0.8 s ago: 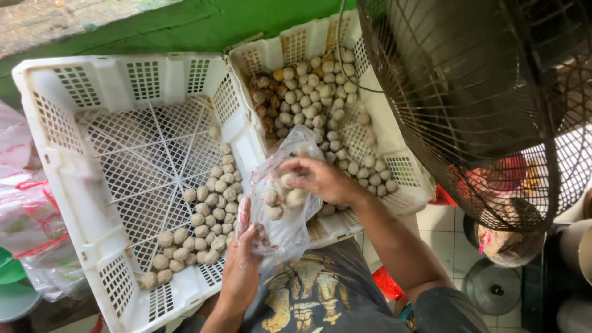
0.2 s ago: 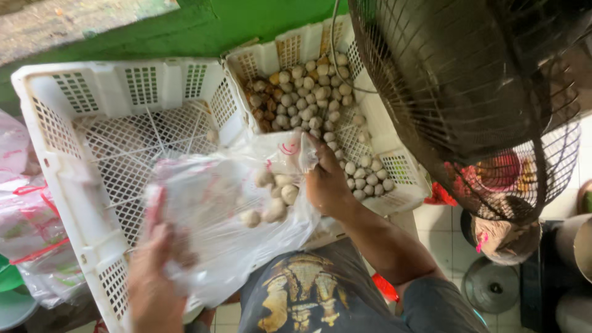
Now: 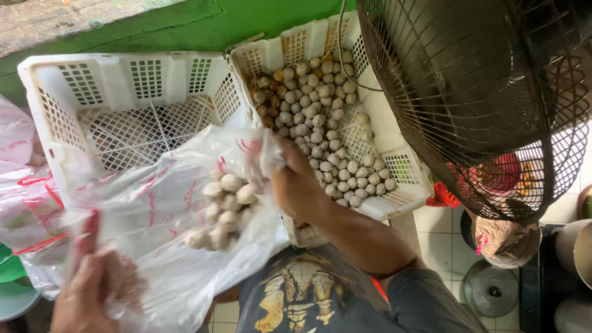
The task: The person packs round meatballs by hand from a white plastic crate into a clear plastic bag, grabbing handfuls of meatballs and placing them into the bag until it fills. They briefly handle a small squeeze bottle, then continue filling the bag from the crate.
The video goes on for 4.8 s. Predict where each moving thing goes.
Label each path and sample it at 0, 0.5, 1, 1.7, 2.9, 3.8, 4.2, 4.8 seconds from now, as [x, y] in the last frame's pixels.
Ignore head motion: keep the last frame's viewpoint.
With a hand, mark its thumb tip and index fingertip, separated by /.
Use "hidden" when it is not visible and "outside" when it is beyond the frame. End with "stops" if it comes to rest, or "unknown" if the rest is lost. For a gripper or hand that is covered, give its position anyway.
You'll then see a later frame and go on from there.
clear plastic bag: [185, 222] [222, 199] [229, 204] [225, 202] [232, 204] [232, 202] [227, 211] [228, 213]
handful of meatballs: hidden hidden [311, 148] [284, 187] hidden hidden hidden hidden
handful of meatballs: hidden hidden hidden hidden [333, 138] [312, 161] hidden hidden
left hand: [108, 239]/[109, 214] [166, 224]/[173, 201] [195, 235]/[200, 212] [217, 225]/[224, 203] [199, 239]/[207, 216] [209, 240]/[217, 216] [189, 258]/[196, 235] [196, 259]/[204, 237]
right hand: [269, 161]/[253, 153] [315, 136]/[319, 120] [304, 156]/[304, 139] [290, 153]/[259, 168] [344, 119]/[326, 122] [303, 169]/[302, 167] [296, 105]/[299, 87] [320, 135]/[317, 121]

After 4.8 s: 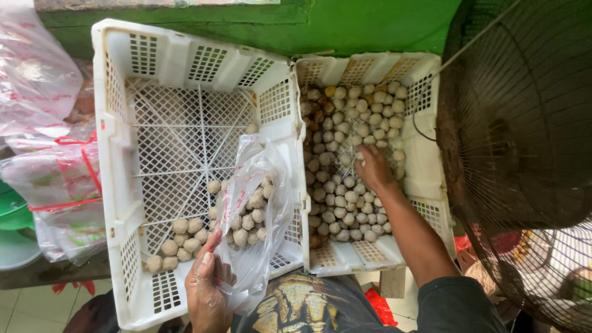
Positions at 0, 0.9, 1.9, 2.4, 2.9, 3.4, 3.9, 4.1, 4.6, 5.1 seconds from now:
handful of meatballs: hidden hidden [350, 146] [364, 147] [252, 211] hidden hidden hidden hidden hidden
handful of meatballs: hidden hidden hidden hidden hidden hidden hidden [379, 165] [374, 152] [350, 155]
left hand: [209, 257]/[219, 234] [210, 254]/[221, 229] [194, 257]/[203, 236] [201, 247]/[211, 226] [210, 239]/[222, 214] [205, 246]/[216, 222] [193, 251]/[205, 226] [200, 254]/[213, 230] [204, 250]/[216, 228] [213, 250]/[227, 227]
right hand: [351, 158]/[352, 143] [344, 159]/[348, 148] [337, 145]/[339, 131] [369, 124]/[363, 118] [262, 189]/[244, 190] [343, 130]/[343, 126] [361, 149]/[386, 131] [365, 160]/[383, 146] [361, 144]/[368, 134] [340, 144]/[343, 139]

